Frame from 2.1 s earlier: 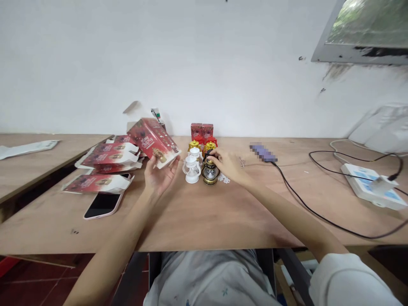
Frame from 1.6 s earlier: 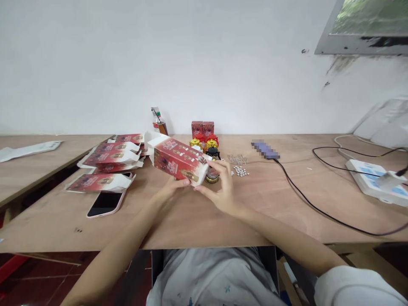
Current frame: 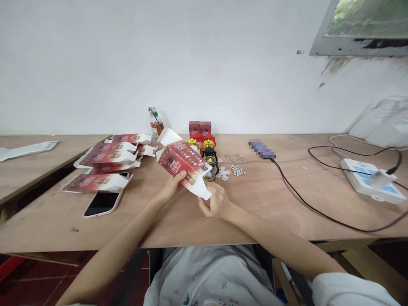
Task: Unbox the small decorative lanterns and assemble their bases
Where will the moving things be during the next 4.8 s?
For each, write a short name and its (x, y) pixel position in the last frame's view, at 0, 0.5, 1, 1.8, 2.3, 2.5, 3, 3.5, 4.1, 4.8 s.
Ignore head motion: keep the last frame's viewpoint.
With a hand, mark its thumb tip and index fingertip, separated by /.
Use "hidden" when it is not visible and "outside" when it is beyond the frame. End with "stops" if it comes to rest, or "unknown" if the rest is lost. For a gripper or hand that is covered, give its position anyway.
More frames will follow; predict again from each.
red lantern carton: (183, 162) (175, 159) (174, 158) (73, 175) (78, 178) (79, 180) (95, 170) (124, 136) (129, 140) (129, 140)
bronze lantern: (211, 167) (211, 167) (211, 167) (211, 167) (211, 167) (211, 167) (211, 167) (211, 167) (208, 169) (213, 180)
left hand: (187, 171)/(192, 167) (181, 165)/(183, 162) (177, 163)/(178, 160) (95, 175)/(79, 177) unknown
right hand: (201, 197)/(199, 186) (204, 187)/(199, 178) (207, 184)/(201, 168) (203, 193)/(198, 188) (203, 193)/(198, 187) (204, 191)/(199, 185) (204, 192)/(199, 186) (205, 191)/(198, 186) (209, 171)/(209, 154) (230, 165)/(225, 166)

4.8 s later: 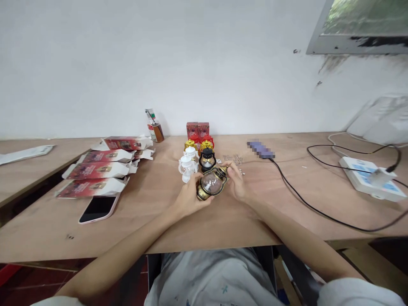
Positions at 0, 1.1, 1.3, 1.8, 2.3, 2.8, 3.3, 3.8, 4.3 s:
left hand: (211, 197)/(204, 178) (209, 197)/(205, 172) (209, 197)/(206, 173) (208, 197)/(205, 174) (205, 191)/(201, 171) (205, 192)/(201, 172) (206, 191)/(201, 171) (206, 193)/(200, 173) (208, 194)/(202, 175)
right hand: (228, 166)/(224, 167) (220, 172)/(222, 172) (222, 167)/(224, 170) (218, 173)/(217, 173) (224, 166)/(226, 171) (225, 165)/(217, 177) (229, 165)/(218, 173) (247, 152)/(241, 153) (256, 152)/(250, 152)

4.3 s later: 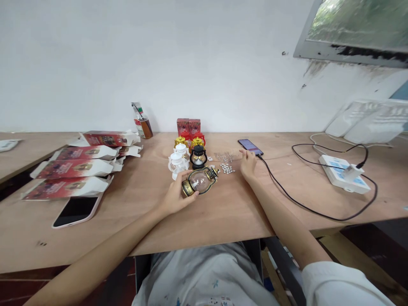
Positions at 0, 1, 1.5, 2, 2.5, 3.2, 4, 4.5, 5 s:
bronze lantern: (200, 181) (200, 183) (200, 182) (200, 183) (201, 183) (201, 183) (202, 184) (188, 183) (189, 187)
right hand: (246, 150)/(240, 150) (233, 156)/(234, 155) (232, 155)/(234, 158) (230, 155)/(234, 160) (228, 156)/(232, 162) (231, 154)/(231, 162) (233, 151)/(234, 155) (198, 189)/(194, 183) (197, 187)/(193, 185)

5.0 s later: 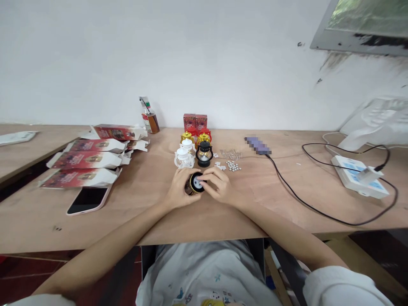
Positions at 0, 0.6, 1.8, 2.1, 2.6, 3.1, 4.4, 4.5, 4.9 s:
right hand: (203, 182)/(199, 180) (222, 153)/(221, 156) (203, 184)/(199, 184) (202, 188)/(197, 188) (201, 191)/(199, 191) (204, 184)/(201, 188) (203, 181)/(200, 181) stops

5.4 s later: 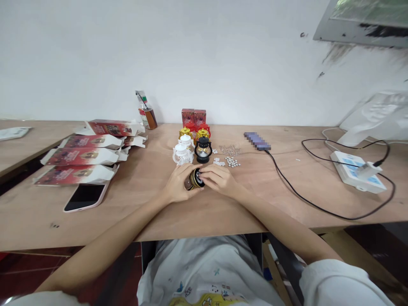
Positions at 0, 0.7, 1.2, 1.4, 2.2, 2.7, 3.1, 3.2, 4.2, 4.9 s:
bronze lantern: (194, 179) (195, 179) (195, 178) (196, 177) (198, 177) (198, 176) (198, 177) (198, 177) (200, 179) (213, 172)
left hand: (202, 187)/(203, 167) (203, 187)/(205, 167) (203, 188)/(198, 171) (202, 186)/(201, 168) (201, 184)/(201, 167) (201, 184)/(200, 166) (201, 185)/(200, 167) (201, 185)/(199, 167) (202, 186)/(205, 170) (209, 177)/(209, 168)
right hand: (203, 178)/(200, 179) (203, 178)/(201, 179) (203, 177)/(201, 178) (204, 176)/(202, 176) (206, 175)/(204, 177) (205, 175)/(204, 177) (205, 176)/(205, 176) (206, 176)/(206, 177) (205, 176)/(203, 179) (208, 172)/(212, 175)

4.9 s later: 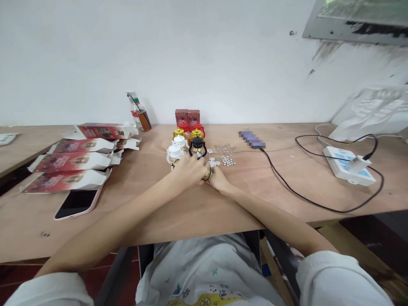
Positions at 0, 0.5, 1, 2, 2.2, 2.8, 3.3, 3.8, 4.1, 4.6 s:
bronze lantern: (205, 173) (189, 154) stops
red lantern carton: (194, 117) (194, 117) (194, 117) (193, 116) (200, 120) (230, 117) (208, 164) (203, 167) stops
left hand: (204, 177)/(204, 168) (217, 166)/(214, 166) (220, 173)/(221, 172) (208, 184)/(207, 184) (209, 179)/(206, 181) (211, 173)/(208, 175) (195, 180)/(198, 164) (191, 170)/(192, 163) (183, 164)/(187, 160) (185, 165)/(189, 162)
right hand: (203, 172)/(207, 175) (234, 154)/(234, 160) (228, 154)/(230, 154) (194, 121)/(197, 107) (198, 119)/(206, 108) (250, 121)/(238, 120) (229, 154)/(223, 147) (235, 153)/(225, 145) (225, 160)/(219, 163) (217, 164)/(216, 158)

